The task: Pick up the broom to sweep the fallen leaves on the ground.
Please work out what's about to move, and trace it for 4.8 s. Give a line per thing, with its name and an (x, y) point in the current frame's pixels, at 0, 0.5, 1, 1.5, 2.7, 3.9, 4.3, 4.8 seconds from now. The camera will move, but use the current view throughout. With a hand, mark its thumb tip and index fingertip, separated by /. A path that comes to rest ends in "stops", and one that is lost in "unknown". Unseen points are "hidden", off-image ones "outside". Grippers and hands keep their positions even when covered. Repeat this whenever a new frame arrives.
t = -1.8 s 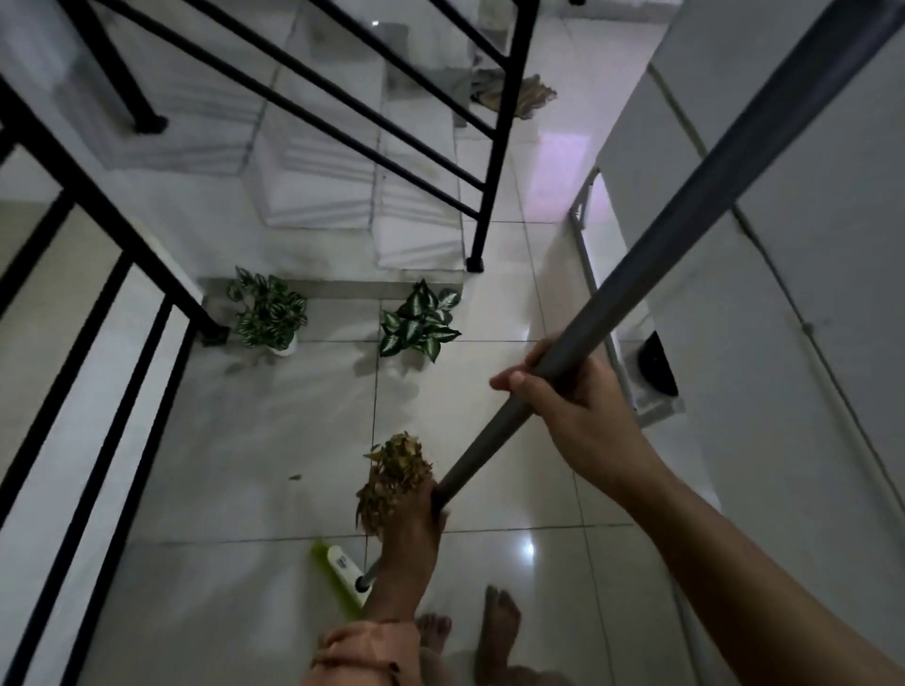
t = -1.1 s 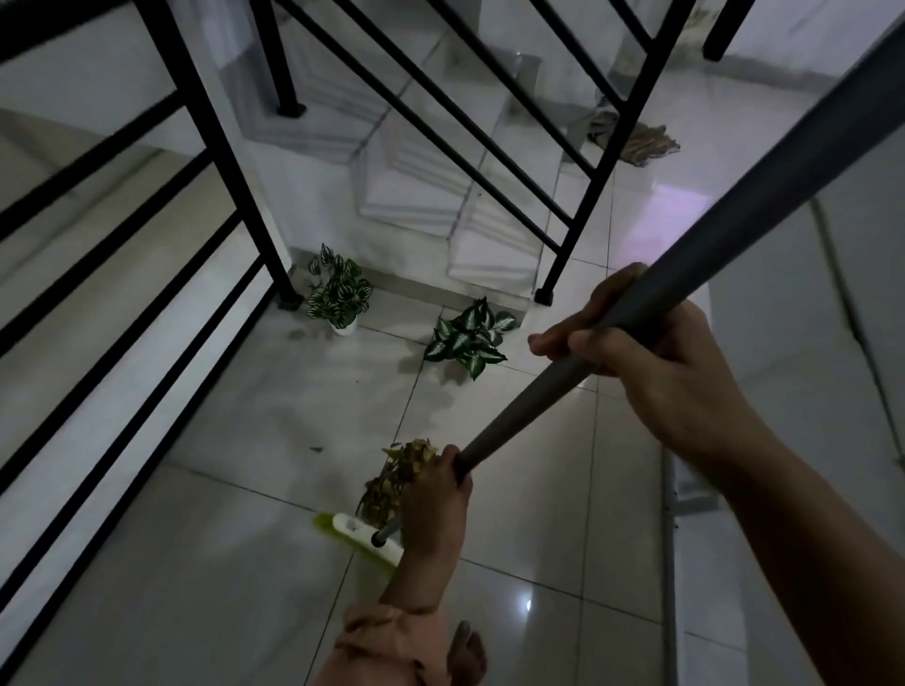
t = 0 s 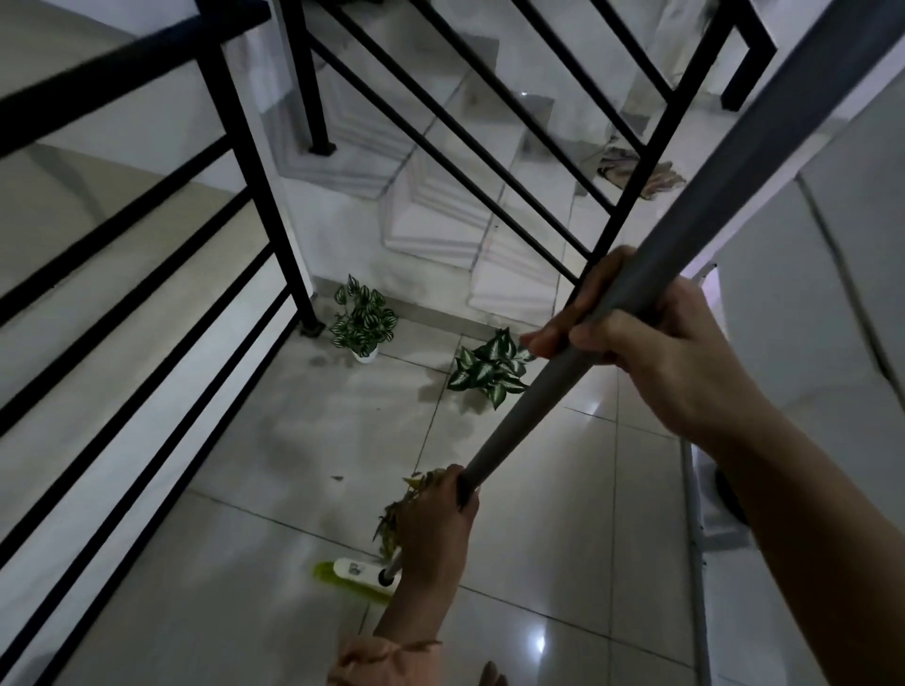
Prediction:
grey-handled broom with green bristles: (512, 430) (443, 453) (426, 442) (369, 494) (445, 457) (505, 558) outside outside
pile of dry leaves: (399, 512) (427, 498) stops
left hand: (479, 475)/(470, 473) (426, 481)/(421, 478) (402, 477)/(405, 457) (340, 527)/(341, 510) (400, 464)/(412, 466) (450, 536)/(461, 519) outside/(504, 677) outside
right hand: (572, 327)/(571, 312) (474, 395)/(470, 382) (472, 340)/(461, 328) (385, 433)/(385, 423) (473, 412)/(477, 414) (590, 562)/(610, 570) outside unknown

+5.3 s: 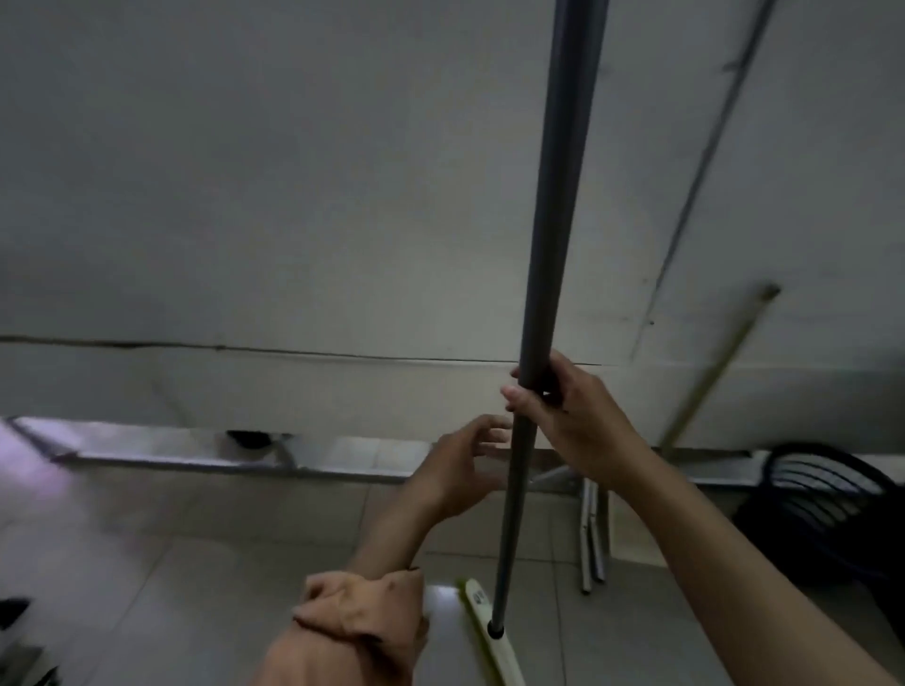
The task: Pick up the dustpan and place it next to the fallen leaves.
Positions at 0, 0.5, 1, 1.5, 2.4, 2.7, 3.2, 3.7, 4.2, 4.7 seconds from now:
grey-handled broom with green bristles: (522, 446) (841, 447) outside outside outside outside outside (868, 509) outside outside
long-handled cream dustpan: (636, 516) (636, 516) (636, 516) (636, 516) (744, 434) (766, 458) (827, 503) (744, 630) outside outside
left hand: (506, 474)/(517, 425) (690, 390)/(698, 362) (798, 337)/(795, 311) (787, 305)/(788, 278) (798, 333)/(798, 325) (807, 336)/(796, 334) (794, 357)/(772, 359) (635, 506)/(615, 530) outside outside
right hand: (497, 385)/(506, 378) (823, 382)/(836, 382) outside outside outside outside outside (816, 461)/(790, 432) outside outside

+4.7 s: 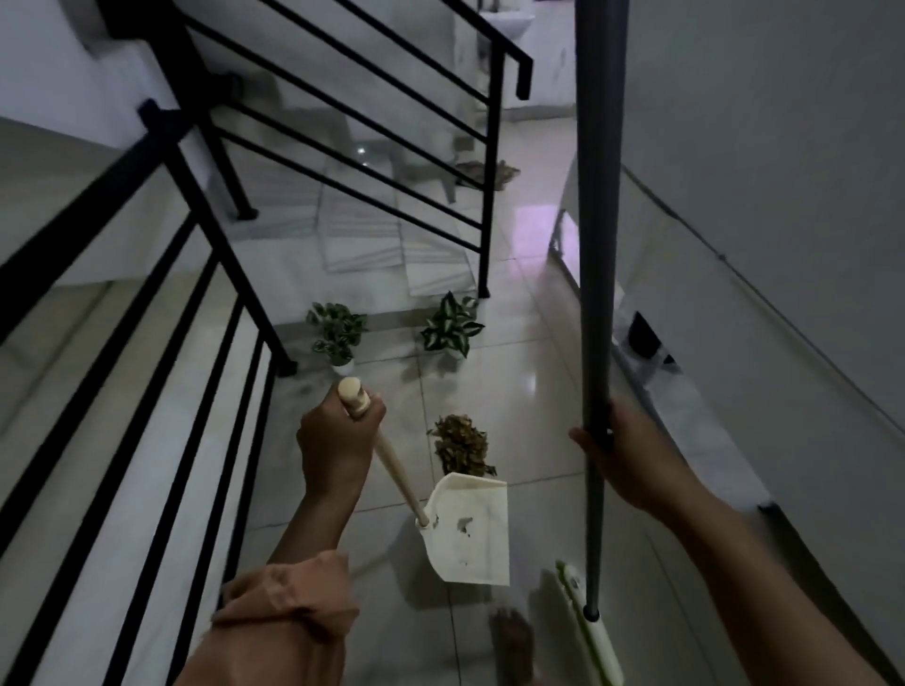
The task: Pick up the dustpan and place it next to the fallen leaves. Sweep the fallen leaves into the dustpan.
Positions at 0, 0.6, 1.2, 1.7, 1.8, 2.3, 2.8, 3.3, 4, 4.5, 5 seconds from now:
grey-handled broom with green bristles: (595, 481) (547, 348) (491, 319) (463, 308) (462, 308) (468, 306) (485, 293) (502, 279) (484, 250) (385, 363) (384, 416)
long-handled cream dustpan: (460, 525) (401, 474) (378, 440) stops
pile of dry leaves: (461, 446) (461, 446) (461, 446) (461, 446) (461, 446) (461, 446) (461, 446) (461, 446) (461, 446) (461, 446) (431, 390)
left hand: (374, 395)/(362, 398) (329, 332)/(320, 337) (320, 299)/(312, 303) (306, 281)/(287, 281) (300, 285)/(282, 282) (337, 321)/(305, 321) (439, 300)/(446, 266) (478, 286)/(471, 244) (486, 237)/(487, 232) (372, 345)/(380, 337) (369, 405)/(369, 405)
right hand: (570, 425)/(573, 403) (523, 323)/(524, 314) (474, 301)/(476, 296) (449, 290)/(453, 286) (449, 289)/(453, 285) (457, 287)/(461, 281) (472, 278)/(475, 272) (497, 282)/(495, 275) (474, 292)/(467, 283) (412, 370)/(409, 365) (397, 420)/(390, 417)

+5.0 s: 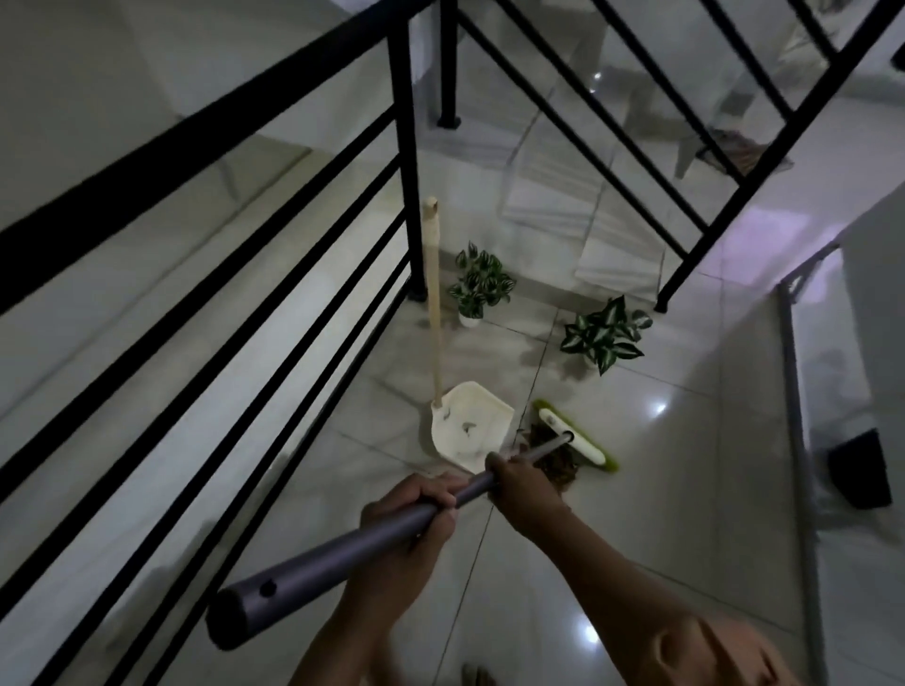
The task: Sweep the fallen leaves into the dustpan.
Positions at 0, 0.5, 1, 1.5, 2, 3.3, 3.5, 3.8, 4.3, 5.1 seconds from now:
grey-handled broom with green bristles: (474, 488) (455, 538) (515, 524) (456, 490) (362, 480) (340, 471) (325, 471) (376, 476) (349, 474) (326, 452)
pile of dry leaves: (549, 457) (556, 490) (563, 469) (538, 456) (502, 472) (471, 460) (465, 451) (463, 440) (469, 458) (455, 436)
left hand: (458, 507)/(456, 509) (425, 577)/(420, 587) (504, 547)/(506, 546) (418, 492)/(418, 491) (307, 493)/(298, 499) unknown
right hand: (489, 477)/(484, 462) (481, 515)/(469, 497) (526, 520)/(524, 490) (477, 492)/(476, 475) (398, 471)/(393, 456) (368, 467)/(368, 449) (371, 467)/(370, 450) (420, 481)/(418, 461) (387, 487)/(391, 469) (378, 457)/(380, 436)

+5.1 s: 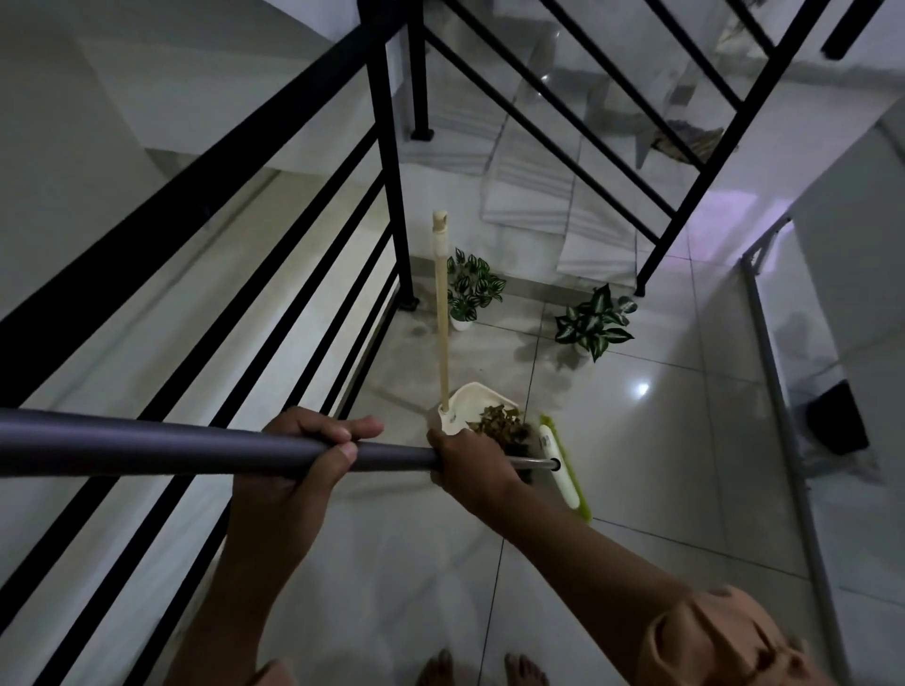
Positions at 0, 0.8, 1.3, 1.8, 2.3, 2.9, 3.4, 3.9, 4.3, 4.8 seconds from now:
grey-handled broom with green bristles: (400, 457) (373, 444) (412, 451) (397, 481) (398, 478) (398, 488) (381, 476) (415, 467) (349, 471) (402, 474)
pile of dry leaves: (502, 430) (493, 428) (502, 424) (493, 430) (494, 428) (492, 433) (488, 428) (483, 421) (462, 427) (448, 422)
left hand: (346, 444)/(342, 444) (334, 425)/(318, 423) (363, 439)/(362, 434) (351, 472)/(352, 474) (349, 470)/(342, 479) (351, 482)/(353, 483) (324, 475)/(322, 474) (380, 459)/(381, 445) (297, 468)/(298, 458) (361, 471)/(360, 460)
right hand: (435, 458)/(431, 439) (402, 448)/(403, 431) (444, 453)/(440, 431) (428, 482)/(423, 464) (435, 472)/(427, 451) (433, 487)/(426, 472) (424, 470)/(414, 453) (451, 465)/(446, 455) (392, 460)/(388, 451) (433, 479)/(432, 457)

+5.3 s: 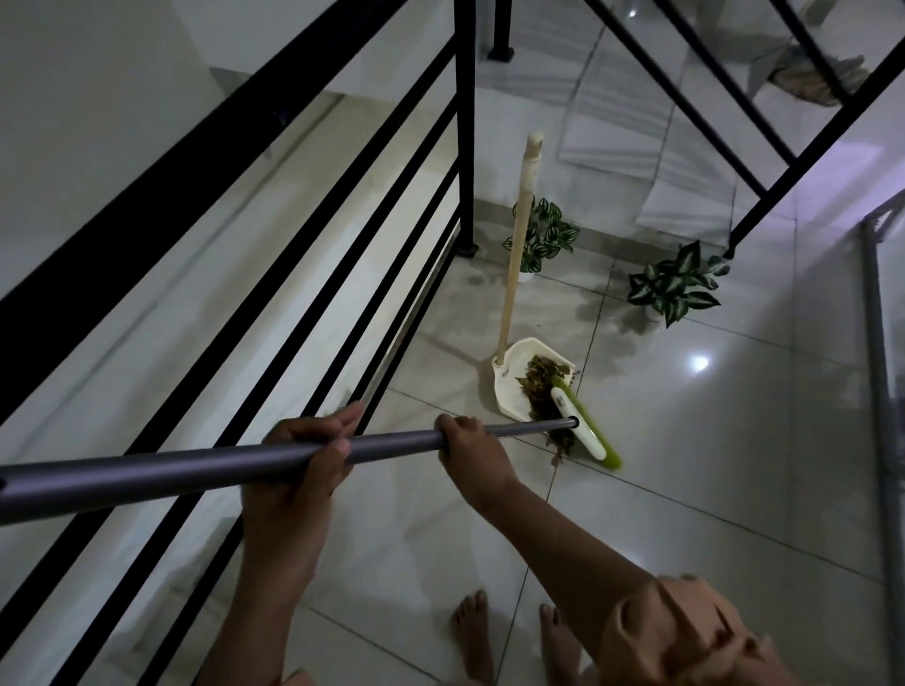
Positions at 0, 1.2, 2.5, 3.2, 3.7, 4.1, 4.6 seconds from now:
grey-handled broom with green bristles: (400, 443) (413, 435) (428, 432) (431, 425) (395, 422) (429, 443) (398, 415)
left hand: (347, 440)/(344, 434) (365, 430)/(361, 424) (378, 413)/(374, 411) (378, 399)/(384, 384) (321, 407)/(305, 394) (385, 409)/(382, 393) (338, 390)/(322, 370)
right hand: (444, 439)/(436, 422) (454, 431)/(450, 417) (446, 443)/(457, 430) (452, 442)/(458, 431) (431, 428)/(433, 408) (454, 462)/(452, 444) (430, 425)/(433, 410)

